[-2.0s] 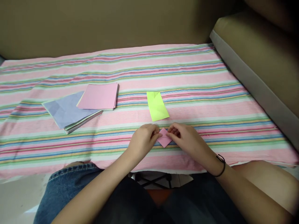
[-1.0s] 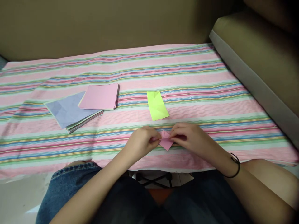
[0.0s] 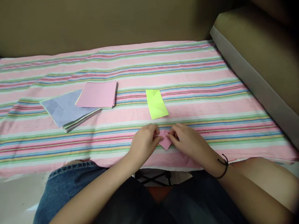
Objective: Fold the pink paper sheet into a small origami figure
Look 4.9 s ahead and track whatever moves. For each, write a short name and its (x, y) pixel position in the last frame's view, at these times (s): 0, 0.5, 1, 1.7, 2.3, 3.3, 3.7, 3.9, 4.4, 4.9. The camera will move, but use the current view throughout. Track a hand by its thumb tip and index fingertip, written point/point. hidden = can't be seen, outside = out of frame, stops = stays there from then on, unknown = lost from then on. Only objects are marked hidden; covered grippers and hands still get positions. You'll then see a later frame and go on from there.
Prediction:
small folded pink origami paper: (165, 140) (166, 141) (165, 140) (162, 136) (165, 131) (159, 136) (159, 136) (159, 136) (158, 131) (158, 131)
left hand: (161, 138)/(158, 137) (165, 134)/(156, 133) (159, 138)/(156, 136) (164, 134)/(159, 136) (161, 127)/(160, 125) (155, 130)/(159, 124) (157, 141)/(162, 140) (155, 142)/(158, 142) (154, 135)/(153, 140) (153, 133)/(151, 136)
right hand: (169, 133)/(173, 138) (168, 134)/(175, 136) (170, 136)/(174, 134) (165, 133)/(165, 135) (171, 133)/(165, 132) (165, 136)/(163, 138) (166, 138)/(160, 139) (167, 139)/(166, 143) (164, 134)/(161, 136) (163, 131)/(163, 131)

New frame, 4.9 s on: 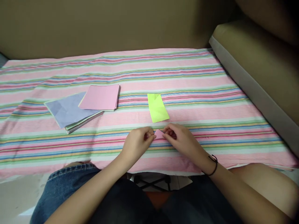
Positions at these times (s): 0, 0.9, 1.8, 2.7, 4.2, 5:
small folded pink origami paper: (159, 134) (157, 134) (157, 136) (161, 140) (164, 134) (162, 141)
left hand: (155, 136)/(152, 139) (159, 136)/(152, 135) (155, 139)/(153, 138) (163, 135)/(160, 140) (159, 137)/(160, 130) (163, 134)/(164, 131)
right hand: (164, 134)/(164, 135) (162, 134)/(164, 134) (163, 136)/(161, 135) (167, 138)/(163, 135) (172, 135)/(173, 134) (167, 137)/(166, 130)

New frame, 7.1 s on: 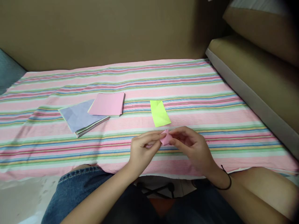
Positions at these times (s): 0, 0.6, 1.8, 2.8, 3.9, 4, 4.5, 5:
left hand: (160, 139)/(167, 135) (168, 142)/(165, 141) (170, 145)/(169, 145) (166, 141)/(165, 144) (164, 141)/(157, 139) (168, 144)/(159, 131) (169, 145)/(168, 141) (167, 139)/(165, 140)
right hand: (171, 140)/(171, 135) (168, 139)/(169, 135) (170, 140)/(168, 139) (171, 139)/(168, 139) (176, 139)/(176, 140) (174, 140)/(175, 140) (169, 144)/(168, 141) (167, 143)/(165, 137)

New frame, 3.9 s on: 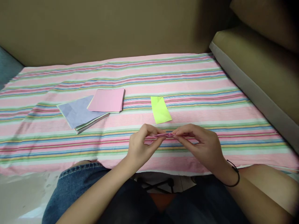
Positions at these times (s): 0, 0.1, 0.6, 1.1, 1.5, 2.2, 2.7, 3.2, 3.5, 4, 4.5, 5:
left hand: (165, 138)/(157, 136) (168, 140)/(159, 127) (170, 141)/(168, 137) (167, 136)/(166, 137) (164, 134)/(164, 131) (168, 138)/(166, 128) (168, 136)/(166, 136) (168, 139)/(167, 139) (169, 139)/(167, 139) (166, 135)/(167, 138) (168, 139)/(166, 135) (166, 140)/(167, 136)
right hand: (177, 136)/(176, 137) (175, 136)/(176, 136) (169, 140)/(169, 137) (168, 140)/(166, 133) (170, 136)/(166, 135) (173, 134)/(170, 133) (174, 135)/(173, 136) (171, 138)/(167, 139) (171, 137)/(168, 138) (173, 133)/(170, 135) (176, 128)/(178, 137) (167, 137)/(168, 140)

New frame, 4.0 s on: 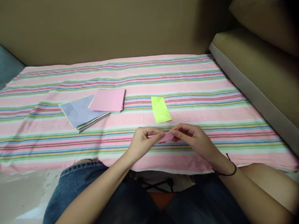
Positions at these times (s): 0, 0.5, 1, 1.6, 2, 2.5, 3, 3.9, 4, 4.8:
small folded pink origami paper: (165, 137) (164, 135) (165, 136) (166, 131) (164, 129) (161, 132) (162, 136) (163, 138) (163, 138) (165, 134)
left hand: (166, 134)/(167, 137) (168, 138)/(166, 134) (166, 139)/(167, 135) (163, 134)/(164, 132) (158, 124)/(160, 122) (159, 132)/(161, 119) (162, 132)/(163, 130) (165, 139)/(169, 128) (164, 138)/(168, 128) (163, 134)/(171, 128)
right hand: (173, 132)/(170, 134) (177, 127)/(178, 136) (167, 136)/(168, 139) (175, 132)/(174, 129) (172, 137)/(167, 130) (172, 137)/(162, 132) (172, 139)/(166, 139) (170, 138)/(165, 138) (170, 138)/(165, 138) (174, 137)/(167, 138)

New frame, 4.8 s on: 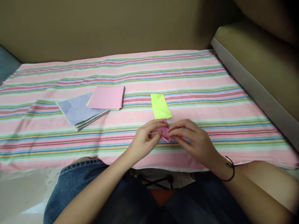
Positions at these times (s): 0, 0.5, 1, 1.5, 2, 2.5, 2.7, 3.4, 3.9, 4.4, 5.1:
left hand: (162, 132)/(171, 126) (165, 134)/(168, 132) (159, 136)/(166, 132) (165, 135)/(159, 127) (167, 139)/(173, 132) (171, 138)/(173, 134) (171, 136)/(171, 133) (174, 140)/(173, 134) (174, 138)/(170, 137) (170, 139)/(168, 126) (166, 138)/(169, 135)
right hand: (174, 135)/(167, 136) (170, 135)/(169, 133) (169, 138)/(166, 137) (171, 134)/(166, 134) (169, 137)/(165, 138) (172, 135)/(170, 136) (172, 134)/(169, 135) (172, 137)/(170, 138) (168, 141)/(170, 141) (175, 134)/(170, 136) (168, 136)/(164, 137)

